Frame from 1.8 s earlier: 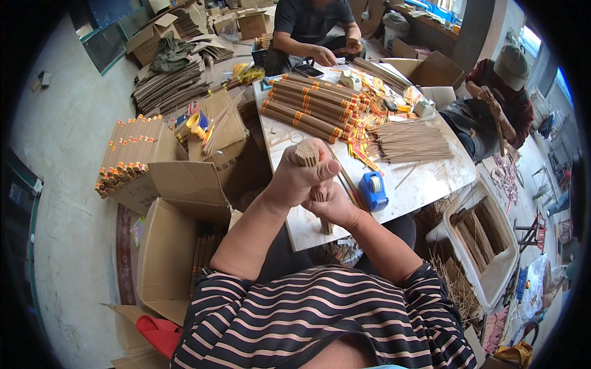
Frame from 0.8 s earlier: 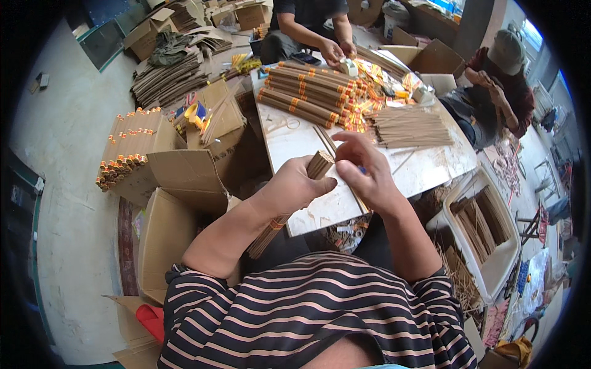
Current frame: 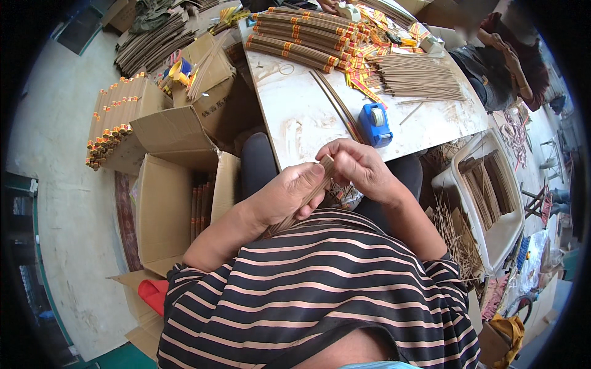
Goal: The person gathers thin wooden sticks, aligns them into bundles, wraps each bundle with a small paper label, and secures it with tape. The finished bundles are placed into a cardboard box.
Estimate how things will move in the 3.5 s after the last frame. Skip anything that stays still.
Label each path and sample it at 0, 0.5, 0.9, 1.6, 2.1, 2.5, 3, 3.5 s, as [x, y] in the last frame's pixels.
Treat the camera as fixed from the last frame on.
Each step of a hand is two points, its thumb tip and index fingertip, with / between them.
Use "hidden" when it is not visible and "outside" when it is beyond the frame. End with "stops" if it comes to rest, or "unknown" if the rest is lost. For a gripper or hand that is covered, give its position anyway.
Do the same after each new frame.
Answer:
bundle of thin wooden sticks: [295, 203] [307, 197] [292, 194] [305, 164] [288, 176] [287, 174] [295, 176] [289, 184]
red and yellow paper label: hidden hidden hidden [369, 86] [365, 84] [362, 77] [378, 85] [394, 109]
left hand: [319, 163]/[328, 186] [322, 170]/[330, 196] [316, 156]/[320, 181] [342, 114]/[341, 139] [311, 130]/[316, 153] [307, 134]/[313, 156] [314, 141]/[318, 164] [307, 142]/[312, 164]
right hand: [329, 161]/[321, 158] [330, 180]/[321, 166] [394, 114]/[392, 114] [384, 131]/[385, 136] [375, 99]/[380, 95] [369, 93]/[374, 91] [369, 82]/[374, 80] [362, 103]/[365, 107]

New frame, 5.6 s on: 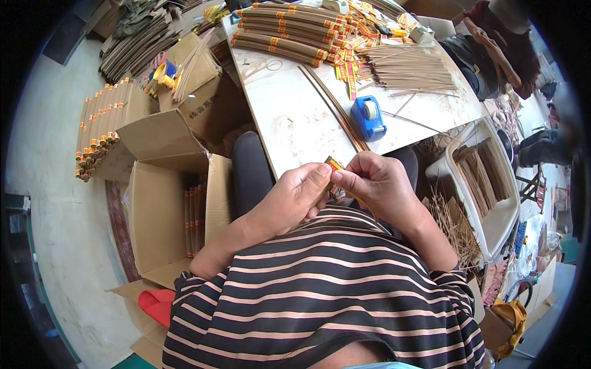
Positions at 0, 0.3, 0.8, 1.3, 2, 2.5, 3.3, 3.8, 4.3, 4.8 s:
bundle of thin wooden sticks: [307, 201] [307, 201] [308, 200] [312, 199] [327, 205] [329, 211] [331, 226] [335, 228] [311, 211] [311, 206]
red and yellow paper label: [334, 166] [345, 164] [353, 163] [347, 164] [329, 179] [308, 175] [293, 200] [322, 208] [354, 178] [353, 167]
left hand: [326, 165]/[335, 186] [326, 166]/[335, 188] [328, 166]/[335, 189] [334, 170]/[340, 180] [350, 185]/[338, 154] [352, 190]/[332, 156] [354, 206]/[350, 172] [355, 199]/[359, 178] [335, 180]/[329, 155] [326, 170]/[336, 174]
right hand: [336, 175]/[345, 183] [335, 177]/[346, 182] [336, 178]/[346, 181] [340, 174]/[353, 173] [354, 188]/[346, 186] [354, 199]/[345, 184] [362, 212]/[353, 205] [369, 220]/[360, 217] [350, 200]/[358, 183] [338, 186]/[347, 184]

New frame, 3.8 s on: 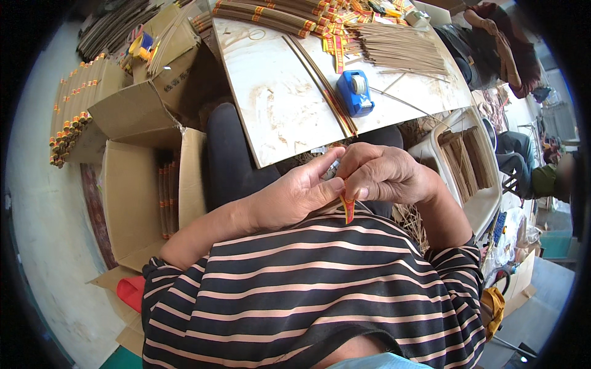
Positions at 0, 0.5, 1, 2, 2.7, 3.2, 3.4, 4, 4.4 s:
bundle of thin wooden sticks: [319, 208] [293, 189] [292, 185] [295, 187] [284, 156] [308, 106] stops
red and yellow paper label: [348, 205] [329, 162] [322, 148] [327, 144] [330, 108] [359, 61] stops
left hand: [343, 178]/[345, 154] [322, 156]/[314, 129] [311, 145]/[321, 149] [315, 144]/[331, 161] [334, 105]/[330, 122] [358, 55]/[359, 68] stops
right hand: [358, 201]/[348, 197] [337, 178]/[345, 160] [323, 163]/[333, 160] [324, 168]/[326, 137] [374, 93]/[366, 95] [358, 101]/[359, 105] [361, 99]/[361, 103] [370, 115]/[368, 119] [364, 116]/[363, 120]

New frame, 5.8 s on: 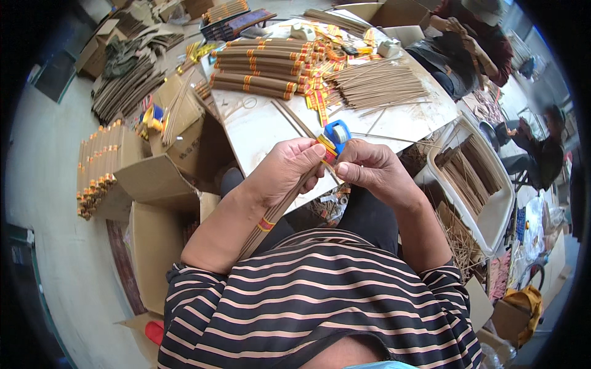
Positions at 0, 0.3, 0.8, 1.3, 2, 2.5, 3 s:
bundle of thin wooden sticks: [281, 205] [278, 215] [279, 221] [284, 222] [290, 216] [290, 212] [294, 210]
red and yellow paper label: [327, 149] [319, 156] [317, 160] [316, 169] [315, 171] [310, 175] [310, 179]
piece of clear tape: [333, 162] [324, 164] [320, 165] hidden hidden hidden hidden
left hand: [322, 145]/[326, 161] [317, 158]/[325, 172] [313, 162]/[320, 179] [305, 165]/[319, 182] [304, 165]/[318, 183] [297, 161]/[313, 147] [296, 163]/[322, 146]
right hand: [338, 170]/[343, 176] [326, 171]/[330, 176] [321, 172]/[331, 177] [318, 181]/[336, 178] [319, 185]/[333, 174] [314, 190]/[328, 176] [319, 194]/[321, 174]

